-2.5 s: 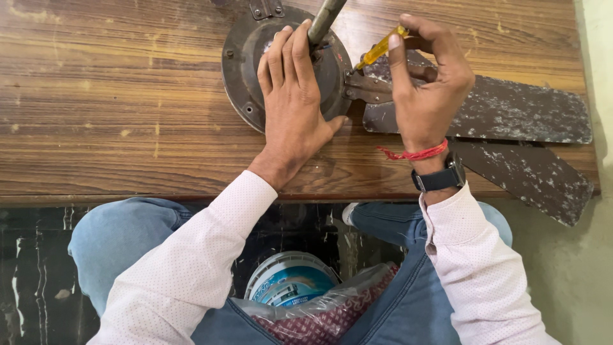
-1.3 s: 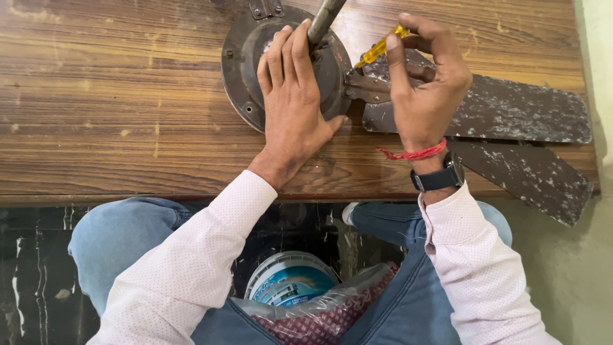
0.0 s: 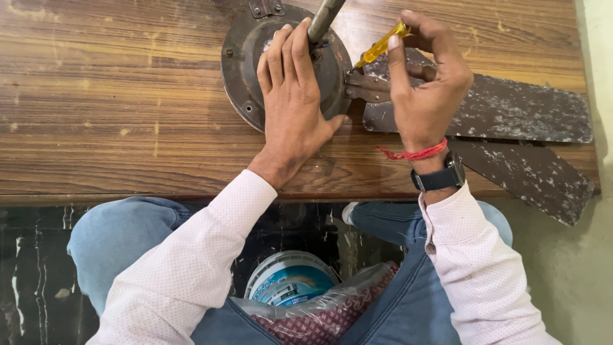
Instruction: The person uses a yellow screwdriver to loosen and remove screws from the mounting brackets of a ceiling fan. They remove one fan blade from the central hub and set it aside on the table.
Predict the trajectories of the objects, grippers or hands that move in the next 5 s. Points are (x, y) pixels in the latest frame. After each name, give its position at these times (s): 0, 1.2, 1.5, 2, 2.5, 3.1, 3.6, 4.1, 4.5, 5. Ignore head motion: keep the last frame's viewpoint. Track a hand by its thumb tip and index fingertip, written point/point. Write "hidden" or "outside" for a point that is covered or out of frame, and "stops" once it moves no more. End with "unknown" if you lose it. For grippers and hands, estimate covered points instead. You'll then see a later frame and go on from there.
yellow screwdriver: (380, 47) (380, 48) (383, 51) (390, 71) (380, 81) (380, 83) (367, 134) hidden hidden hidden
small metal screw: (350, 72) (350, 73) (352, 73) (352, 73) (352, 71) (353, 77) (339, 162) hidden hidden hidden
right hand: (393, 39)/(404, 18) (392, 39)/(401, 21) (396, 40)/(401, 20) (406, 40)/(398, 23) (361, 78)/(358, 65) (358, 82)/(355, 75) (353, 163)/(340, 157) (304, 198)/(306, 185) (303, 185)/(307, 174) (307, 182)/(309, 170)

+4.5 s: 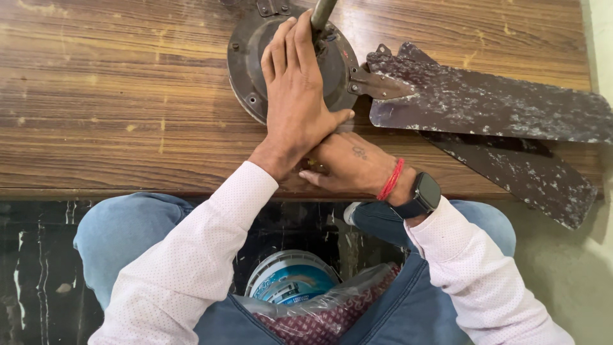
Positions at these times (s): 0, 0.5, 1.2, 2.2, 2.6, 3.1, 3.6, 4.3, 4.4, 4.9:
yellow screwdriver: hidden hidden hidden (338, 155) (407, 83) (382, 65) (378, 66) stops
right hand: (305, 177)/(310, 166) (309, 174)/(312, 162) (314, 167)/(318, 159) (329, 174)/(324, 169) (417, 57)/(384, 47) (383, 47)/(393, 34) (373, 48)/(388, 35) (370, 50)/(386, 33) (369, 50)/(383, 32) (373, 50)/(379, 32)

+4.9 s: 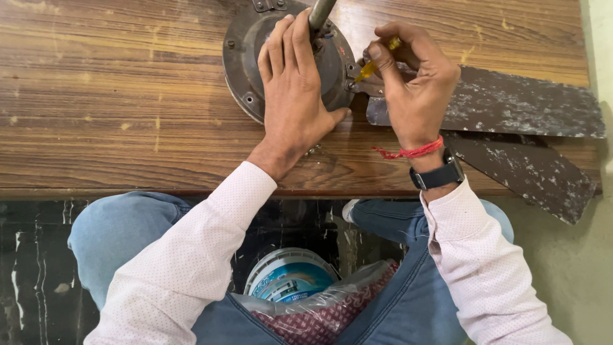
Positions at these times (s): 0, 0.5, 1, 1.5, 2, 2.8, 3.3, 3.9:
right hand: (372, 48)/(378, 30) (372, 52)/(372, 40) (374, 50)/(366, 34) (375, 50)/(391, 20) (377, 47)/(388, 29) (386, 43)/(395, 29) stops

